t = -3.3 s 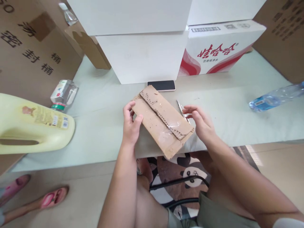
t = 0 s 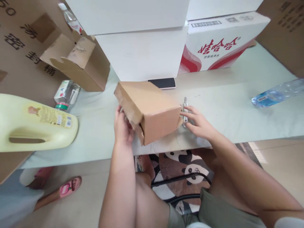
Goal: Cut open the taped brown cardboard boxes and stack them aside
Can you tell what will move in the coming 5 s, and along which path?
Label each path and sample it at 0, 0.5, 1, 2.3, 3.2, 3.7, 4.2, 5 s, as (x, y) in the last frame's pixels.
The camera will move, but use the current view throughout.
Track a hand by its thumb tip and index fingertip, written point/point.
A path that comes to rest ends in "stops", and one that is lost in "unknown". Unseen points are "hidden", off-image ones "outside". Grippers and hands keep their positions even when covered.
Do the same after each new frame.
brown cardboard box with torn tape: (150, 111) (159, 105) (160, 105) (147, 108) hidden hidden hidden hidden
brown cardboard box with clear tape: (82, 65) (82, 65) (82, 65) (82, 65) (82, 65) (82, 65) (82, 65) (135, 107)
left hand: (126, 108)/(122, 104) (127, 108)/(129, 107) (128, 108)/(136, 106) (110, 105)/(120, 99) (122, 109)/(126, 107) (123, 113)/(123, 108) (109, 117)/(110, 112) (74, 131)/(80, 126)
right hand: (184, 122)/(177, 115) (184, 122)/(186, 105) (182, 120)/(193, 105) (198, 104)/(196, 99) unknown

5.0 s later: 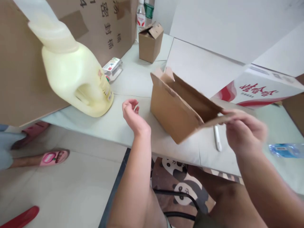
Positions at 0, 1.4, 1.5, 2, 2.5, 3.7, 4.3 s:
white utility knife: (217, 136) hidden hidden hidden hidden (252, 137) (263, 168)
brown cardboard box with clear tape: (178, 108) (201, 128) (201, 128) (198, 106) (207, 118) (188, 126) (190, 126)
left hand: (127, 105)/(133, 103) (192, 111)/(191, 105) (187, 110)/(192, 109) (168, 103)/(170, 103) (201, 133)/(189, 143) (191, 112)/(179, 100) (192, 111)/(180, 101)
right hand: (229, 120)/(223, 122) (238, 142)/(227, 133) (240, 142)/(232, 130) (235, 147)/(238, 124) (240, 143)/(232, 132) (250, 143)/(242, 133) (250, 167)/(245, 168)

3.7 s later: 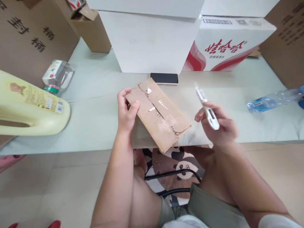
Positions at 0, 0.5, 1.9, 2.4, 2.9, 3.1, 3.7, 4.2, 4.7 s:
white utility knife: (208, 109) (206, 144) (187, 102) stops
brown cardboard box with clear tape: (158, 114) (160, 113) (149, 108) (154, 108) (163, 105) (163, 106) (165, 105) (163, 119) (161, 119)
left hand: (139, 102)/(130, 91) (138, 101)/(131, 91) (125, 98)/(126, 95) unknown
right hand: (208, 115)/(200, 107) (199, 144)/(191, 148) (181, 123)/(177, 114) (184, 124)/(190, 101) (182, 121)/(180, 113) (186, 117)/(181, 114) (200, 109)/(193, 112) (210, 112)/(203, 118) (211, 108)/(203, 117)

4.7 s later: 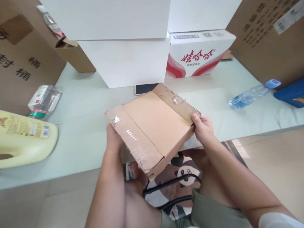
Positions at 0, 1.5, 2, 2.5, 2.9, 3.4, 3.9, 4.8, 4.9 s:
brown cardboard box with clear tape: (153, 128) (227, 58) stops
brown cardboard box with ribbed torn flaps: (77, 56) (77, 56) (77, 56) (77, 56) (77, 56) (77, 56) (72, 56) (146, 118) (145, 119)
left hand: (127, 122)/(123, 124) (102, 114)/(109, 115) (93, 121)/(102, 120) (86, 125)/(97, 112) (92, 121)/(104, 111) (93, 120)/(96, 118) (84, 121)/(86, 119) (110, 117)/(110, 108) (113, 115)/(111, 107)
right hand: (191, 114)/(188, 122) (238, 63)/(240, 64) (105, 137)/(96, 126) (92, 136)/(86, 130) (110, 108)/(112, 110) (79, 80)/(75, 73) (71, 61)/(73, 56) (167, 118)/(173, 102) (169, 118)/(168, 109)

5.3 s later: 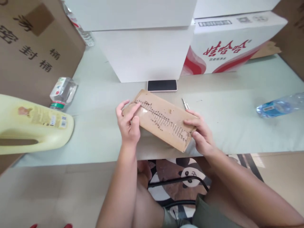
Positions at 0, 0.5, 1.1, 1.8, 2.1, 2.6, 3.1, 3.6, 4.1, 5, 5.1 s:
white utility knife: (186, 105) (186, 105) (186, 105) (186, 105) (190, 111) (222, 122) (209, 177) (204, 174) (245, 170) (190, 118) (187, 113)
brown cardboard box with ribbed torn flaps: (161, 120) (145, 107) (164, 110) (157, 119) (156, 119) (157, 119) (158, 118) (158, 118) (158, 117) (154, 113) (154, 113)
left hand: (136, 114)/(141, 105) (108, 110)/(117, 106) (157, 132)/(154, 133) (138, 117)/(129, 105) (138, 117)/(129, 105) (138, 113)/(130, 104) (139, 114)/(131, 104) (139, 113)/(131, 104) (137, 113)/(128, 103) unknown
right hand: (191, 133)/(182, 125) (179, 135)/(169, 124) (189, 126)/(185, 119) (194, 119)/(186, 113) (191, 121)/(193, 109) (208, 123)/(215, 115) (207, 173)/(186, 162) (200, 160)/(186, 156) (262, 163)/(228, 157) (190, 126)/(185, 113) (186, 129)/(179, 117)

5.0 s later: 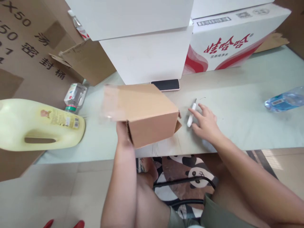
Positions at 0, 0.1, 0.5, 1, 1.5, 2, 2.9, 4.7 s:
white utility knife: (192, 113) (188, 108) (188, 108) (188, 108) hidden hidden hidden hidden
brown cardboard box with ribbed torn flaps: (157, 111) (157, 111) (155, 109) (155, 105) (173, 109) (177, 108) (164, 121) (176, 146)
right hand: (193, 123)/(188, 110) (189, 126)/(183, 114) (185, 122)/(181, 116) (190, 116)/(181, 119) (189, 126)/(188, 112) (188, 130)/(195, 110) (210, 110)/(204, 112) (222, 184)/(207, 179)

